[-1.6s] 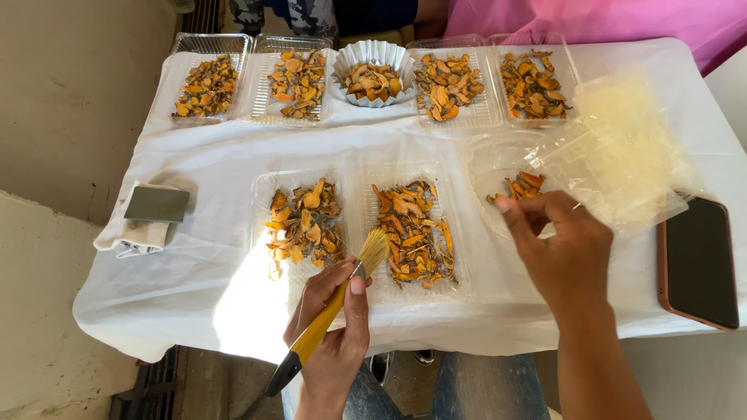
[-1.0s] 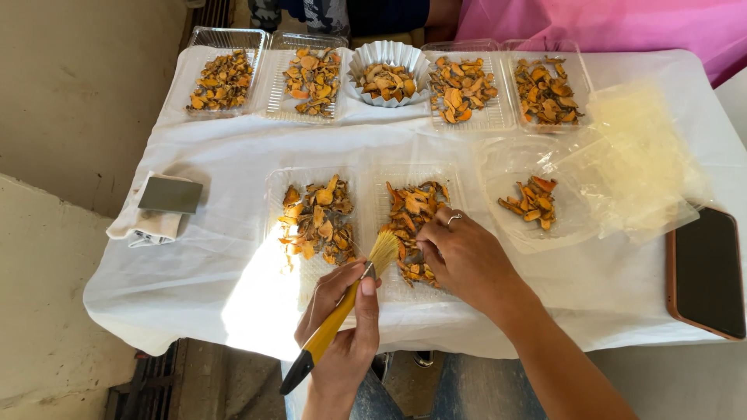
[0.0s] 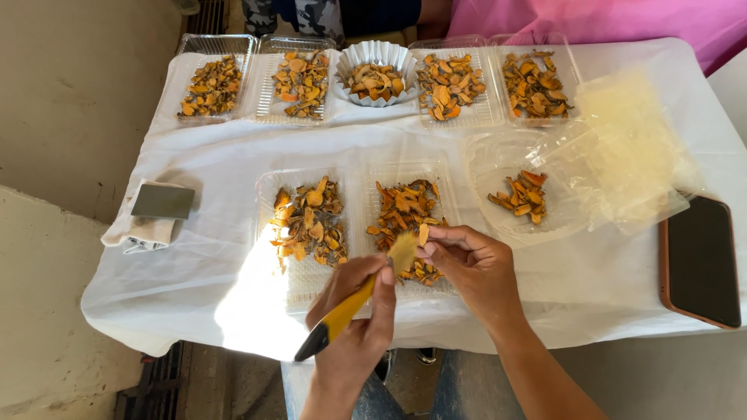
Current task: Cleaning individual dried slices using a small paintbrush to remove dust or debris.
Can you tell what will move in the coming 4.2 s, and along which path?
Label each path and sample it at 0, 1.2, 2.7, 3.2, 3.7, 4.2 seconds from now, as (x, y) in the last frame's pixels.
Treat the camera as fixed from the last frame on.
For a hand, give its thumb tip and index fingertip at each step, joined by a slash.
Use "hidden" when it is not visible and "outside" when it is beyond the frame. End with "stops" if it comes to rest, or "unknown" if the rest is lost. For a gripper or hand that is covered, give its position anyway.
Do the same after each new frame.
yellow paintbrush with black tip: (356, 300) (366, 325) (340, 172) (329, 168) (350, 186) (354, 175)
pale dried orange slice: (424, 233) (528, 200) hidden hidden hidden hidden
broad dried yellow-orange slice: hidden hidden (398, 184) (397, 195) (433, 200) (433, 209)
left hand: (389, 275)/(382, 265) (386, 293)/(378, 281) (363, 145)/(358, 158) (359, 148)/(356, 156) (392, 177)/(394, 178) (384, 163)/(382, 167)
right hand: (426, 252)/(427, 234) (543, 212)/(549, 204) (404, 196)/(411, 190) (406, 210)/(402, 202) (430, 220)/(443, 192) (444, 222)/(455, 200)

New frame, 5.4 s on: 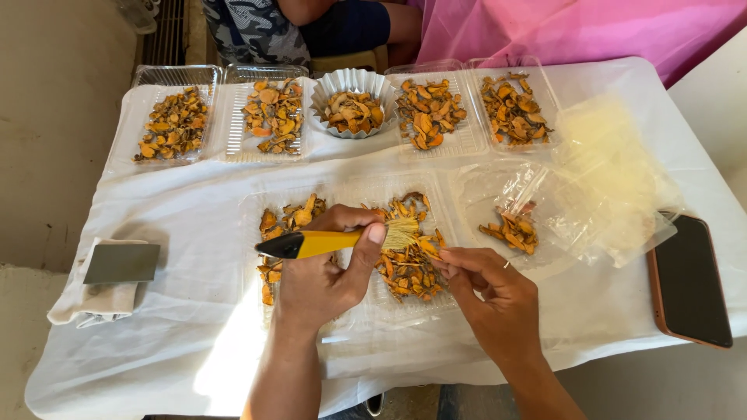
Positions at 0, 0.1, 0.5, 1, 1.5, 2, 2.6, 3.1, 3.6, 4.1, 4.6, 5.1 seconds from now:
yellow paintbrush with black tip: (336, 240) (330, 242) (369, 249) (355, 253) (358, 239) (345, 244) (340, 245) (335, 243) (332, 245) (331, 244) (296, 258) (289, 261)
clear plastic zip bag: (589, 210) (589, 210) (589, 210) (589, 210) (589, 210) (589, 210) (594, 210) (638, 195) (624, 190) (610, 189) (614, 207) (614, 207)
broad dried yellow-orange slice: (430, 246) (428, 243) (429, 240) (428, 238) (421, 244) (509, 228) hidden hidden hidden hidden hidden hidden
left hand: (378, 229)/(378, 222) (372, 231)/(373, 221) (403, 245)/(402, 240) (397, 242)/(392, 239) (389, 228)/(382, 226) (380, 227)/(372, 222) (381, 225)/(372, 220) (376, 223)/(369, 219) (373, 222)/(368, 222) (372, 221)/(367, 221) (330, 213)/(335, 211) (323, 216)/(331, 215)
right hand: (451, 270)/(444, 256) (444, 272)/(442, 253) (437, 265)/(446, 253) (441, 265)/(443, 253) (435, 273)/(439, 265) (521, 253)/(528, 241) (549, 244)/(561, 206) (669, 163)/(659, 173) (562, 217)/(603, 180) (578, 200)/(603, 170) (402, 230)/(399, 232) (385, 218)/(389, 211)

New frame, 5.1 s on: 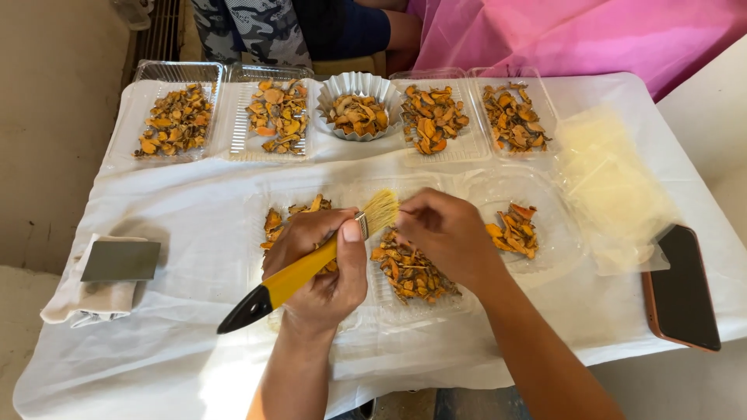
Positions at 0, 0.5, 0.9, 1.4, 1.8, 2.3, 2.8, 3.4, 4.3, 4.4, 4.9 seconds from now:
yellow paintbrush with black tip: (309, 265) (344, 257) (344, 258) (347, 265) (368, 265) (308, 259) (374, 268) (372, 256) (319, 236) (318, 236) (327, 238)
bright orange dried slice: hidden (427, 247) (433, 244) (426, 249) (424, 231) (443, 243) (453, 249) (454, 243) (541, 261) stops
left hand: (344, 221)/(352, 219) (380, 239)/(384, 248) (380, 238)/(387, 242) (395, 239)/(402, 237) (402, 244)/(405, 258) (352, 232)/(367, 233) (422, 251)/(428, 249) (407, 241)/(415, 247) (354, 208)/(364, 211) (354, 207)/(363, 208) (360, 210)/(365, 209)
right hand: (396, 223)/(399, 217) (431, 256)/(427, 249) (439, 258)/(437, 248) (436, 259)/(430, 248) (435, 254)/(429, 239) (454, 263)/(463, 256) (452, 259)/(471, 274) (468, 259)/(478, 261) (401, 270)/(395, 260) (382, 270)/(378, 253) (383, 263)/(385, 261)

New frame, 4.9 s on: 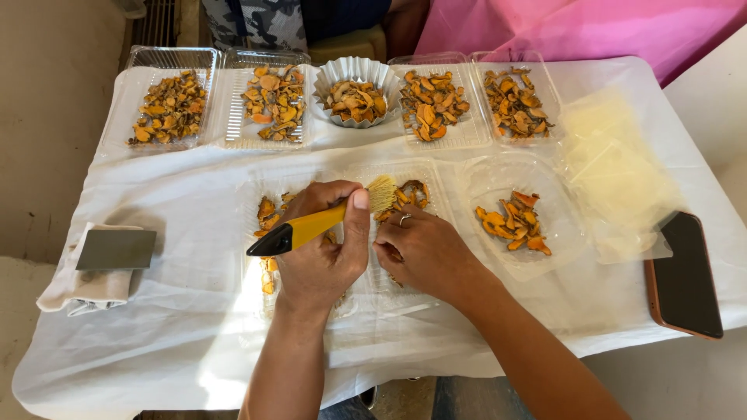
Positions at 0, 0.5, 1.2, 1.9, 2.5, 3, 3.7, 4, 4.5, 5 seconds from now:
yellow paintbrush with black tip: (322, 220) (360, 248) (345, 249) (324, 239) (335, 222) (342, 210) (341, 219) (357, 246) (373, 237) (370, 238)
curled dried orange slice: hidden (421, 218) (431, 222) (437, 227) (422, 253) (520, 208) hidden hidden hidden hidden
left hand: (356, 192)/(360, 190) (396, 225)/(399, 230) (388, 222)/(390, 234) (376, 219)/(385, 225) (382, 211)/(380, 216) (374, 194)/(366, 193) (372, 194)/(372, 201) (407, 226)/(410, 238) (406, 220)/(406, 231) (408, 227)/(406, 226)
right hand: (381, 248)/(384, 247) (430, 218)/(427, 219) (443, 232)/(442, 232) (430, 262)/(433, 253) (436, 267)/(434, 272) (525, 213)/(524, 196) (403, 251)/(396, 247) (444, 242)/(442, 232) (463, 235)/(464, 227) (457, 252)/(461, 243)

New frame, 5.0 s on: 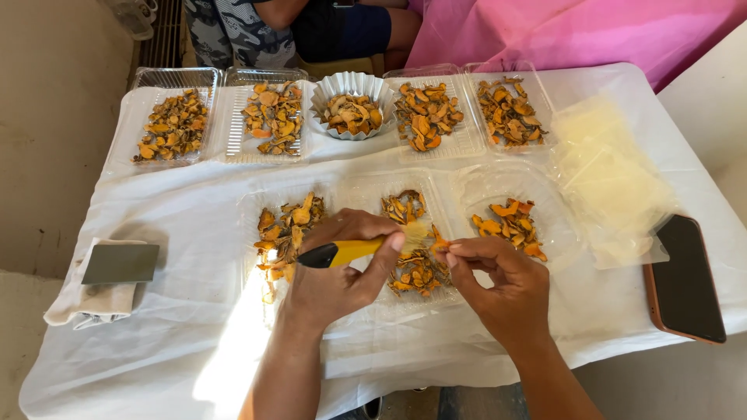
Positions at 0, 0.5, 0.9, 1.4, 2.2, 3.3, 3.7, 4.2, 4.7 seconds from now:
yellow paintbrush with black tip: (362, 247) (332, 245) (327, 238) (310, 235) (327, 235) (363, 248) (362, 234) (359, 245) (369, 239)
thin dried orange slice: (440, 245) (438, 247) (518, 227) hidden hidden hidden hidden hidden hidden
left hand: (398, 236)/(396, 235) (380, 235)/(385, 224) (371, 226)/(376, 217) (352, 212)/(356, 208) (366, 218)/(364, 212) (394, 239)/(390, 237) (389, 224)/(383, 220) (400, 244)/(396, 249) (393, 232)/(389, 231)
right hand: (450, 259)/(453, 251) (448, 264)/(451, 260) (527, 234)/(530, 230) (418, 253)/(416, 254) (411, 266)/(414, 263) (426, 260)/(439, 241) (429, 267)/(436, 237) (431, 266)/(437, 236) (429, 270)/(441, 245)

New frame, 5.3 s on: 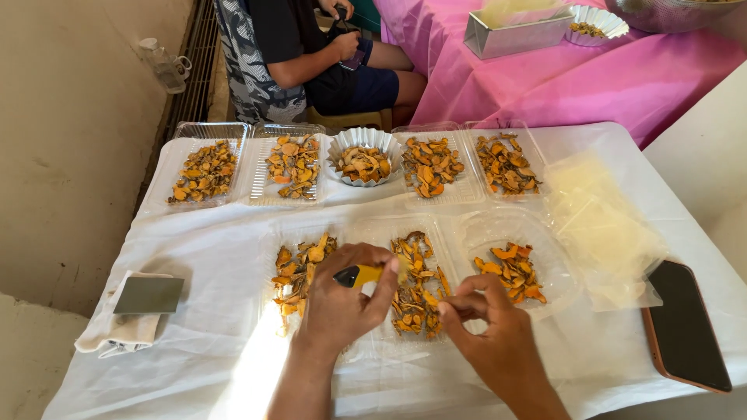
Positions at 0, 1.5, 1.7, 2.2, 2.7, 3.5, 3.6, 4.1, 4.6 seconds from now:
yellow paintbrush with black tip: (372, 273) (357, 273) (359, 273) (346, 284) (355, 276) (351, 276) (352, 287) (368, 289) (365, 288)
small dried orange-brown slice: hidden hidden hidden (419, 284) (424, 289) (427, 295) (423, 301) (430, 288) (430, 289)
left hand: (398, 263)/(392, 269) (381, 257)/(380, 262) (381, 257)/(380, 262) (383, 273)/(381, 263) (388, 265)/(389, 261) (388, 267)/(388, 264) (388, 278)/(394, 269) (402, 282)/(399, 277) (400, 283)/(400, 278)
right hand: (440, 311)/(460, 302) (412, 296)/(420, 292) (414, 289)/(411, 282) (419, 286)/(423, 279) (431, 297)/(430, 287) (439, 302)/(434, 290) (429, 309)/(426, 305) (436, 295)/(438, 283) (436, 292)/(446, 283)

